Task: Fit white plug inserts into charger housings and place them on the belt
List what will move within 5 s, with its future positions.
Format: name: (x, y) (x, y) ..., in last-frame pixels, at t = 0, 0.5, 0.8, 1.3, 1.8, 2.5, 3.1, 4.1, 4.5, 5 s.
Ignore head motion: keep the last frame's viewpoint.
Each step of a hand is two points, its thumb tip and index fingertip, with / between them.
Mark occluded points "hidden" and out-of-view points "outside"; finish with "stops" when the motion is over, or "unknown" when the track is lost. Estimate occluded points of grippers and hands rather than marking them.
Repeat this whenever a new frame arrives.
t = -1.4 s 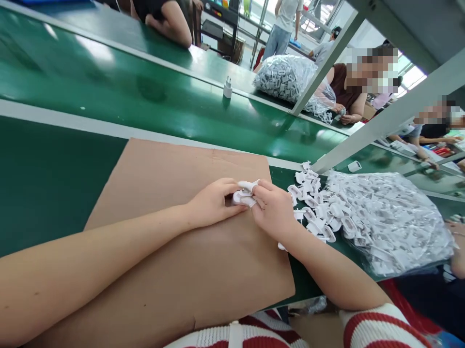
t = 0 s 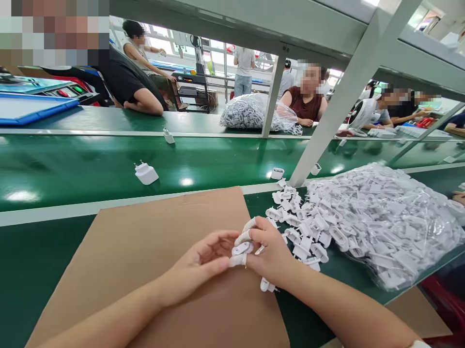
white charger housing: (278, 173) (278, 173) (278, 173) (278, 173) (278, 173) (278, 173) (215, 175) (221, 251) (219, 253) (218, 254)
white plug insert: (241, 249) (229, 249) (228, 241) (224, 242) (225, 251) (239, 254) (235, 262) (212, 251) (208, 253) (207, 253)
left hand: (229, 253)/(239, 237) (230, 254)/(238, 250) (228, 250)/(234, 251) (228, 252)/(238, 239) (232, 260)/(235, 249) (224, 227)/(228, 216) (218, 181)/(213, 173) (238, 254)/(234, 252) stops
right hand: (233, 258)/(240, 252) (233, 258)/(234, 259) (231, 254)/(234, 243) (237, 247)/(231, 238) (235, 256)/(232, 250) (242, 257)/(247, 260) (231, 269)/(237, 264) (235, 245)/(228, 244) stops

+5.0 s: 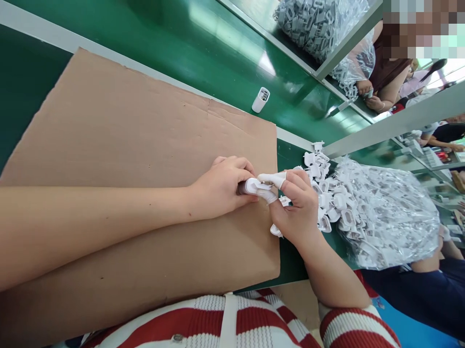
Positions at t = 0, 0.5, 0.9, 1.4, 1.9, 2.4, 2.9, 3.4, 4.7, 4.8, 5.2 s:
white charger housing: (246, 188) (247, 188) (264, 165) (181, 30) (160, 20) (160, 20) (160, 20) (160, 20) hidden hidden hidden
white plug insert: (254, 185) (254, 186) (266, 157) (176, 14) outside outside outside hidden hidden hidden hidden
white charger housing: (261, 100) (261, 100) (261, 100) (261, 100) (264, 140) (283, 187) (273, 187) (263, 188) (355, 196) (273, 113) (190, 29)
white plug insert: hidden hidden hidden (363, 185) hidden (304, 196) (316, 200) (279, 190) hidden (330, 104) (197, 1)
left hand: (262, 196)/(254, 192) (261, 195)/(254, 192) (259, 168)/(251, 155) (200, 50)/(158, 1) (255, 144)/(249, 135) (264, 199)/(272, 169) (259, 190)/(273, 183) (263, 191)/(259, 186) (261, 171)/(257, 160) (243, 122)/(234, 111) (191, 35)/(158, 17)
right hand: (266, 187)/(260, 182) (265, 188)/(264, 194) (295, 179)/(288, 164) (300, 175)/(300, 162) (293, 194)/(304, 175) (294, 195)/(292, 202) (281, 194)/(287, 180) (272, 183)/(264, 174) (277, 190)/(280, 168) (281, 199)/(279, 187) (283, 195)/(276, 191)

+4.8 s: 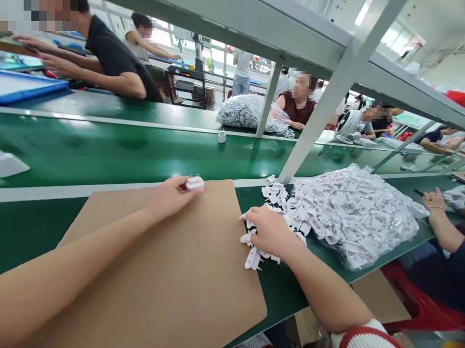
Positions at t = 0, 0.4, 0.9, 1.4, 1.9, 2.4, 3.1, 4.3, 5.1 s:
white charger housing: (194, 186) (154, 162) (128, 137) stops
white plug insert: (195, 181) (151, 156) (123, 130) (123, 130) (123, 130) (123, 130) (123, 130) (123, 130) hidden
white plug insert: hidden hidden (240, 230) (235, 250) (237, 249) (236, 238) (229, 243) (224, 244) (225, 242)
white plug insert: hidden hidden (237, 215) (222, 233) (220, 236) (211, 236) (208, 249) (206, 237) (204, 232)
left hand: (201, 190)/(197, 185) (161, 159)/(142, 159) (228, 257)/(235, 214) (225, 241)/(227, 230) (225, 250)/(226, 236) (219, 244)/(219, 238) (225, 256)/(216, 254) (221, 235)/(217, 241) (220, 229)/(218, 237)
right hand: (248, 233)/(243, 224) (252, 229)/(246, 228) (243, 230)/(232, 228) (223, 247)/(220, 236) (226, 246)/(220, 237) (233, 233)/(224, 228) (238, 242)/(222, 240) (228, 242)/(225, 242) (241, 241)/(231, 240)

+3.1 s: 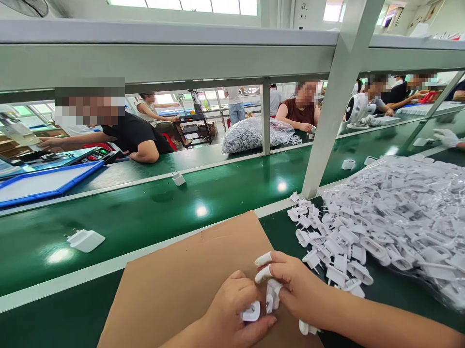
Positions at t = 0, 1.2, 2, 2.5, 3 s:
white plug insert: (272, 297) (267, 299) (267, 295) (273, 307) (278, 313)
white plug insert: (251, 311) (244, 292) (241, 286) (242, 285) (242, 279)
left hand: (274, 318)/(261, 315) (260, 286)/(258, 295) (258, 280)/(257, 289) (259, 284)/(259, 277) (250, 284)/(256, 268)
right hand: (282, 292)/(264, 296) (271, 295)/(267, 296) (286, 289)/(274, 292) (284, 291)/(277, 297) (288, 292)/(284, 298)

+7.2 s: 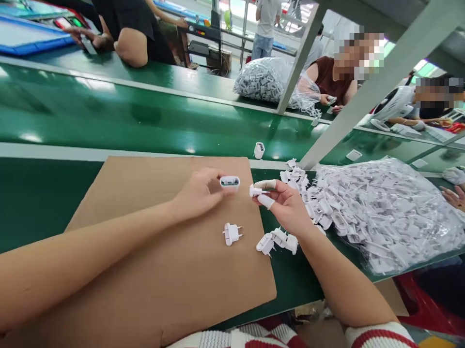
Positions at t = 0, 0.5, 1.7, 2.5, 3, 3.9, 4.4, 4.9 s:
white plug insert: (255, 191) (225, 204) (218, 204) (0, 107) stops
white plug insert: (231, 234) (231, 234) (231, 234) (240, 209) (234, 203) (208, 206) (216, 205) (197, 139)
white charger housing: (230, 182) (206, 206) (175, 218) (15, 119) stops
white charger housing: (259, 150) (259, 150) (259, 150) (196, 141) (231, 203) (231, 209) (225, 208) (199, 145)
left hand: (234, 187)/(230, 179) (237, 215)/(234, 207) (234, 212)/(234, 202) (205, 143)/(185, 133) (234, 210)/(237, 193) (234, 213)/(235, 212) (236, 213)/(234, 210) (205, 150)/(197, 146)
right hand: (254, 197)/(255, 189) (245, 205)/(234, 200) (236, 208)/(236, 189) (239, 219)/(239, 196) (244, 205)/(245, 193) (241, 204)/(227, 201) (242, 205)/(235, 208) (277, 243)/(263, 236)

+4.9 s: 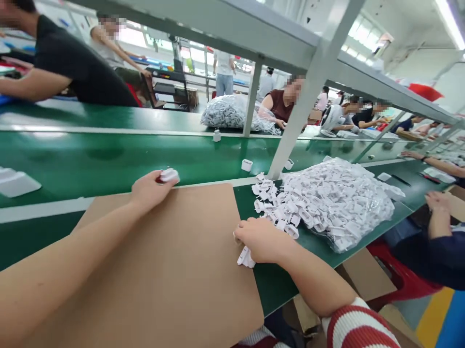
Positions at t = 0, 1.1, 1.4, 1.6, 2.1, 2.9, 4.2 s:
white plug insert: (169, 174) (167, 165) stops
white charger housing: (247, 165) (247, 165) (227, 164) (230, 182) (208, 220) (204, 225) (203, 226)
white plug insert: (240, 237) (213, 239) (232, 203) (234, 196) (217, 217) stops
left hand: (180, 181)/(172, 179) (225, 172)/(210, 161) (225, 172)/(217, 166) (225, 190)/(213, 186) (225, 230)/(219, 224) (226, 230)/(215, 230) (225, 230)/(218, 228)
right hand: (258, 251)/(244, 247) (222, 244)/(211, 239) (226, 206)/(229, 199) (236, 198)/(236, 193) (228, 219)/(220, 218) (230, 222)/(226, 228) (232, 227)/(225, 229)

